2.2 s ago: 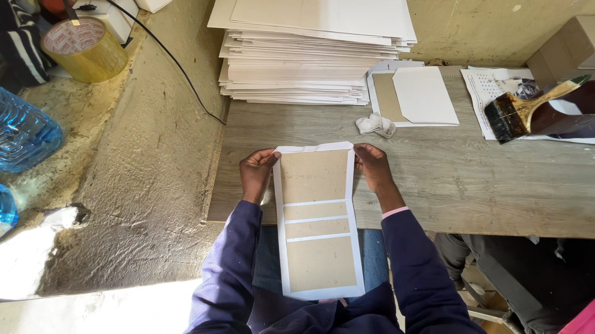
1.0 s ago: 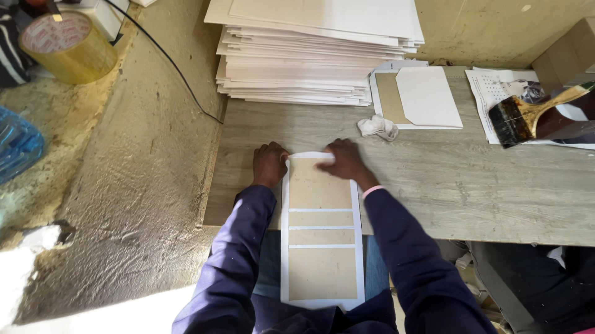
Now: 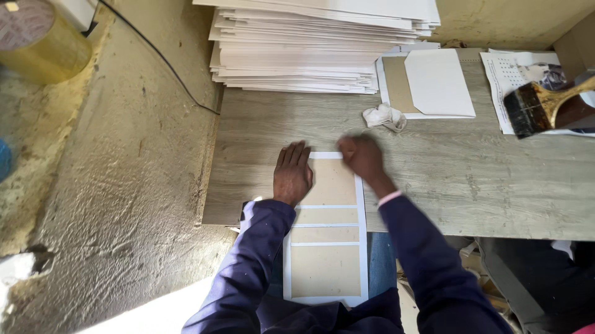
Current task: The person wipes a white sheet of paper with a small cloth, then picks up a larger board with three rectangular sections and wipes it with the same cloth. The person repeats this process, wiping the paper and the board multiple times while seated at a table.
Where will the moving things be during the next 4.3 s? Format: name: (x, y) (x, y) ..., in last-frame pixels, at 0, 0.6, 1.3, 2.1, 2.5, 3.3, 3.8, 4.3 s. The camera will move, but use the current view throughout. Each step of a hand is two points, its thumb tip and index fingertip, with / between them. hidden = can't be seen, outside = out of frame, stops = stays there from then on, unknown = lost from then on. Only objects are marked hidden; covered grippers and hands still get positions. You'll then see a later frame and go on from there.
white paper-covered board with brown panels: (325, 225) (325, 223) (324, 225) (334, 222) (299, 120) (319, 178) stops
small white cloth: (384, 117) (350, 132) (317, 135) (419, 156) (417, 155) (347, 134) (323, 172) (303, 172)
left hand: (307, 162)/(309, 148) (305, 167)/(308, 157) (310, 172)/(311, 166) (309, 204)/(299, 182) (322, 184)/(327, 129) (312, 180)/(300, 159) (301, 171)/(288, 154) (292, 171)/(289, 153)
right hand: (341, 148)/(345, 144) (341, 157)/(341, 155) (310, 158)/(313, 155) (395, 173)/(396, 170) (396, 174)/(395, 169) (326, 153)/(325, 155) (326, 208)/(323, 207) (307, 202)/(304, 204)

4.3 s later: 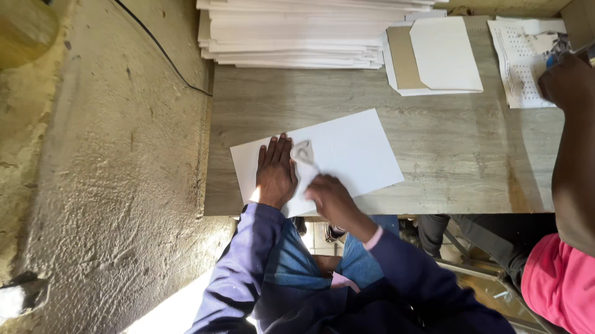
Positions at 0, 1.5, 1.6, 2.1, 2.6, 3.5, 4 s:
white paper-covered board with brown panels: (319, 165) (317, 165) (317, 166) (315, 167) (305, 157) (315, 152) (311, 162)
small white cloth: (305, 160) (316, 167) (309, 152) (378, 132) (370, 115) (336, 111) (384, 128)
left hand: (294, 159)/(290, 140) (294, 158)/(284, 138) (291, 159)/(284, 140) (295, 159)/(283, 138) (360, 190)/(348, 162) (268, 162)/(258, 144) (279, 159)/(253, 143)
right hand: (311, 191)/(308, 193) (300, 199)/(304, 196) (308, 174)/(313, 174) (362, 153)/(374, 157) (367, 135)/(371, 124) (330, 138)/(329, 130) (379, 147)/(384, 148)

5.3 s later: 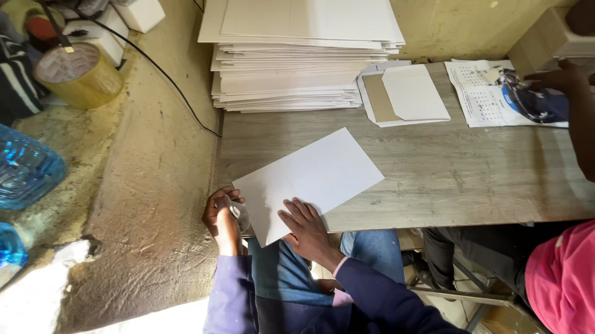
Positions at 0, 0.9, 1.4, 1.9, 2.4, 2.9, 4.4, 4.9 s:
white paper-covered board with brown panels: (307, 186) outside (317, 17) stops
white paper-covered board with brown panels: (403, 95) (403, 95) (403, 95) (400, 95) (413, 137) (377, 221) (322, 212) (312, 199)
small white cloth: (236, 212) (243, 207) (240, 215) (236, 218) (245, 196) (287, 115) stops
left hand: (221, 197)/(225, 189) (244, 201)/(241, 195) (243, 205)/(240, 199) (240, 206)/(240, 201) (252, 184)/(252, 184) (330, 214)/(313, 236) (261, 187)/(258, 183) (295, 171)/(280, 160)
right hand: (281, 235)/(278, 212) outside/(374, 11) (428, 86)/(441, 87) (423, 100)/(439, 109) (437, 158)/(440, 173) (416, 222)/(413, 204) (368, 174)/(365, 167) (312, 176)/(319, 160)

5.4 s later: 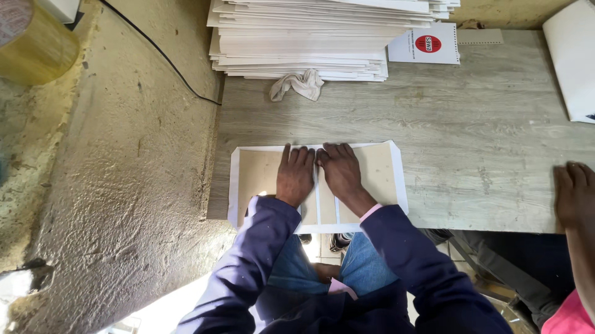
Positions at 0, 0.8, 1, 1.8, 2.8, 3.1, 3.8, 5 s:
white paper-covered board with brown panels: (317, 188) (316, 188) (319, 187) (319, 188) (317, 187) (318, 188) (318, 186) (383, 186)
small white cloth: (297, 85) (297, 85) (297, 85) (298, 130) (343, 156) (318, 166) (286, 119) (297, 94)
left hand: (311, 165)/(312, 150) (277, 158)/(275, 146) (276, 160)/(275, 150) (276, 160)/(275, 147) (276, 160)/(276, 150) (275, 161)/(276, 152) (310, 225)/(296, 242) (288, 219)/(282, 223)
right hand: (318, 161)/(319, 153) (340, 160)/(352, 149) (350, 157)/(379, 141) (319, 152)/(322, 151) (343, 141)/(340, 142) (315, 158)/(311, 154) (302, 120)/(295, 108) (441, 112)/(451, 106)

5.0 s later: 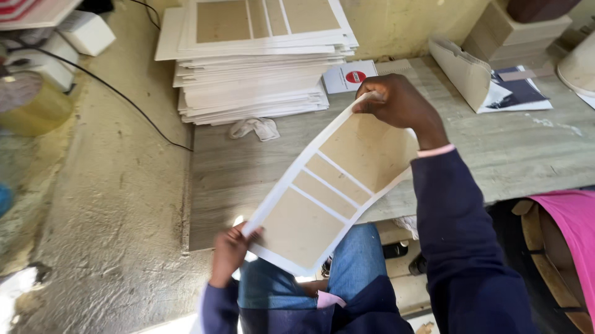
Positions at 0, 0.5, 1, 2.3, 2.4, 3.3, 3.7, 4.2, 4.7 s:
white paper-covered board with brown panels: (333, 184) (281, 199) stops
small white cloth: (255, 129) (255, 129) (255, 129) (255, 129) (255, 129) (278, 140) (305, 140) (196, 162) (223, 139)
left hand: (259, 230)/(255, 235) (223, 179)/(221, 178) (264, 186)/(263, 179) (238, 188)/(232, 179) (240, 187)/(231, 175) (238, 187)/(234, 179) (239, 189)/(234, 181) (255, 197)/(251, 195) (232, 259)/(233, 257)
right hand: (351, 112)/(356, 106) (295, 167)/(304, 154) (272, 181)/(276, 172) (296, 173)/(317, 163) (294, 169)/(312, 169) (290, 169)/(287, 164) (315, 159)/(318, 156) (213, 190)/(214, 190) (285, 169)/(286, 162)

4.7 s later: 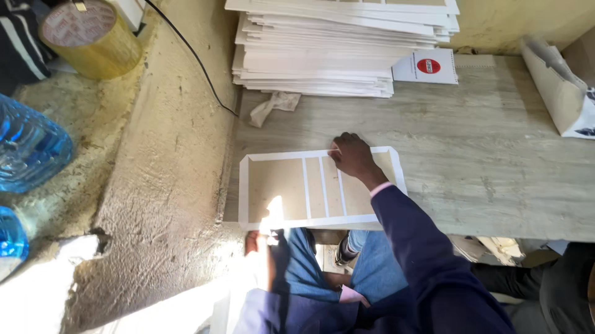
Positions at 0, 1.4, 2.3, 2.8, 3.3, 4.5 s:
white paper-covered board with brown panels: (323, 187) (351, 204) (354, 214) (345, 214) (331, 210) (333, 210)
left hand: (263, 233)/(265, 231) (311, 128)/(314, 123) (308, 142)/(310, 137) (300, 141)/(305, 140) (301, 145)/(303, 143) (311, 154)/(312, 142)
right hand: (335, 153)/(338, 146) (396, 121)/(392, 124) (390, 127)/(389, 133) (371, 134)/(366, 134) (306, 150)/(312, 136) (309, 131)/(310, 129)

